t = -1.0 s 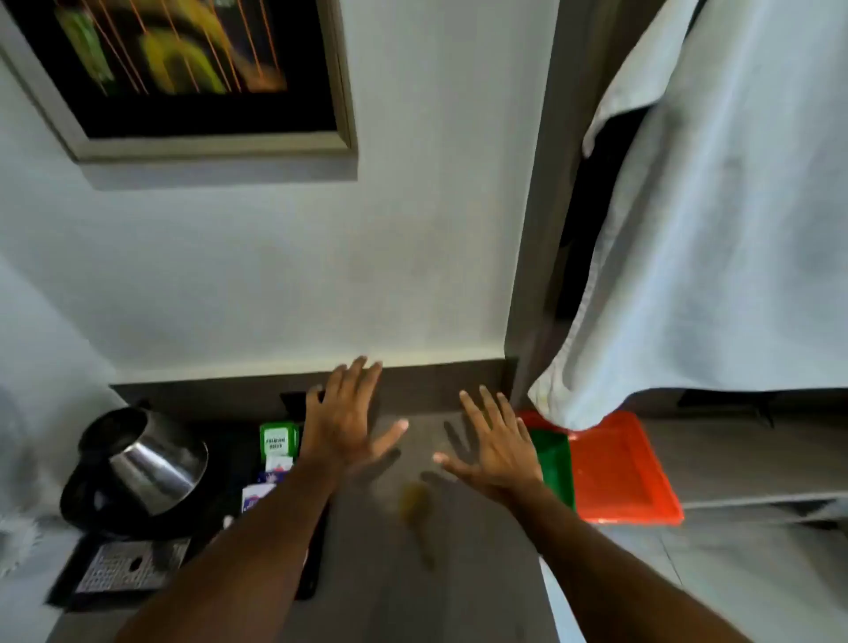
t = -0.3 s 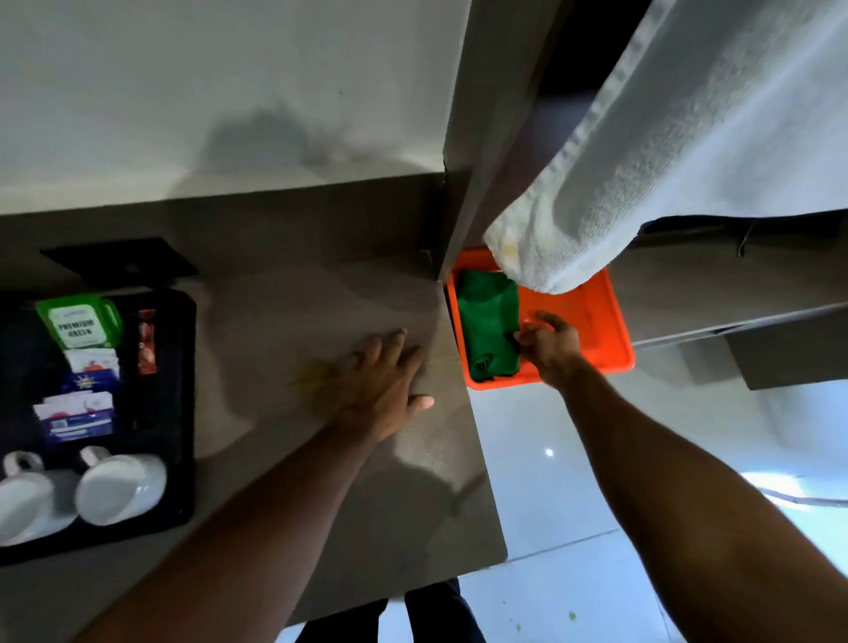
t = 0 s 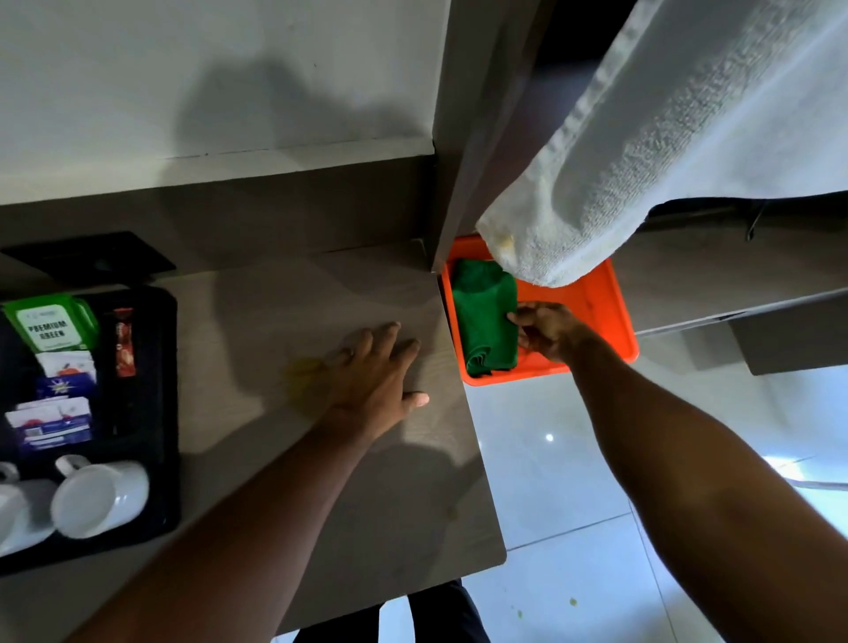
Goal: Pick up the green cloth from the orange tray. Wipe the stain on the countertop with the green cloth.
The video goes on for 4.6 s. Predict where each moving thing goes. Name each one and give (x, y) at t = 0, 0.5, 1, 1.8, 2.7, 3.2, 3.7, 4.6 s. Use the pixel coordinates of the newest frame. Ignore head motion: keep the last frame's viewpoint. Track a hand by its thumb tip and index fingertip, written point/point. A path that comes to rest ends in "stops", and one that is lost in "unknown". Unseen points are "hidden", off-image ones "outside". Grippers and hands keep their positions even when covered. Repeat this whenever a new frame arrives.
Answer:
green cloth: (485, 316) (487, 319) (469, 330) (377, 394) (374, 392) (340, 381) (337, 370) (402, 538)
left hand: (429, 394)/(415, 335) (427, 395)/(412, 335) (393, 441)/(363, 378) (284, 534)/(254, 475) (285, 535)/(254, 475) (283, 544)/(256, 483) (282, 544)/(254, 482) (264, 562)/(236, 504)
right hand: (508, 323)/(508, 312) (492, 305)/(488, 299) (479, 330)/(487, 316) (375, 389)/(379, 367) (331, 384)/(354, 334) (332, 369)/(334, 329) (329, 371)/(319, 335) (386, 563)/(363, 520)

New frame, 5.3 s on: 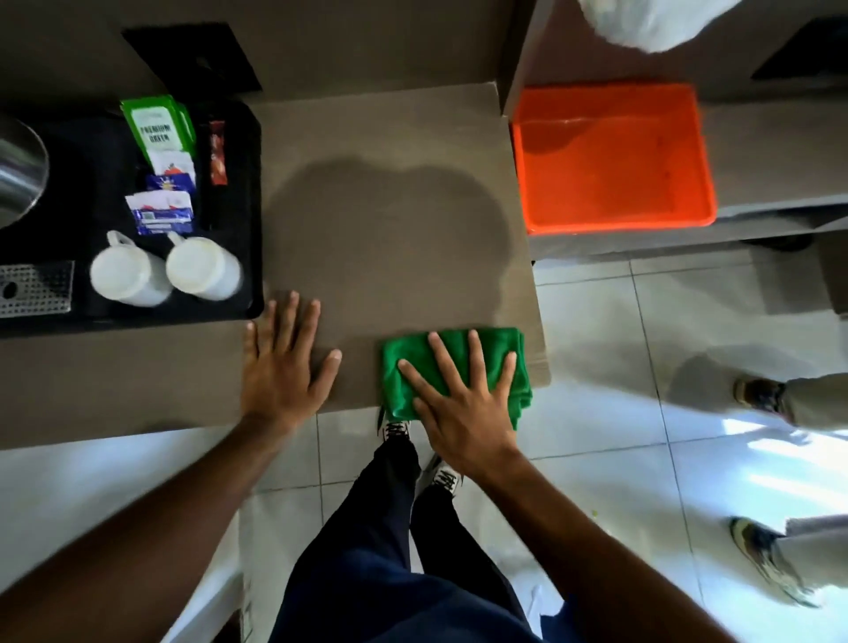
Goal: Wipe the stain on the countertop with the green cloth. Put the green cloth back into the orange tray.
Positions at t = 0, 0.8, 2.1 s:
green cloth: (456, 375) (457, 185) (457, 305)
left hand: (333, 354)/(310, 306) (334, 355)/(312, 304) (420, 194)/(387, 148)
right hand: (418, 401)/(407, 362) (432, 212)/(426, 175) (497, 327)/(471, 299)

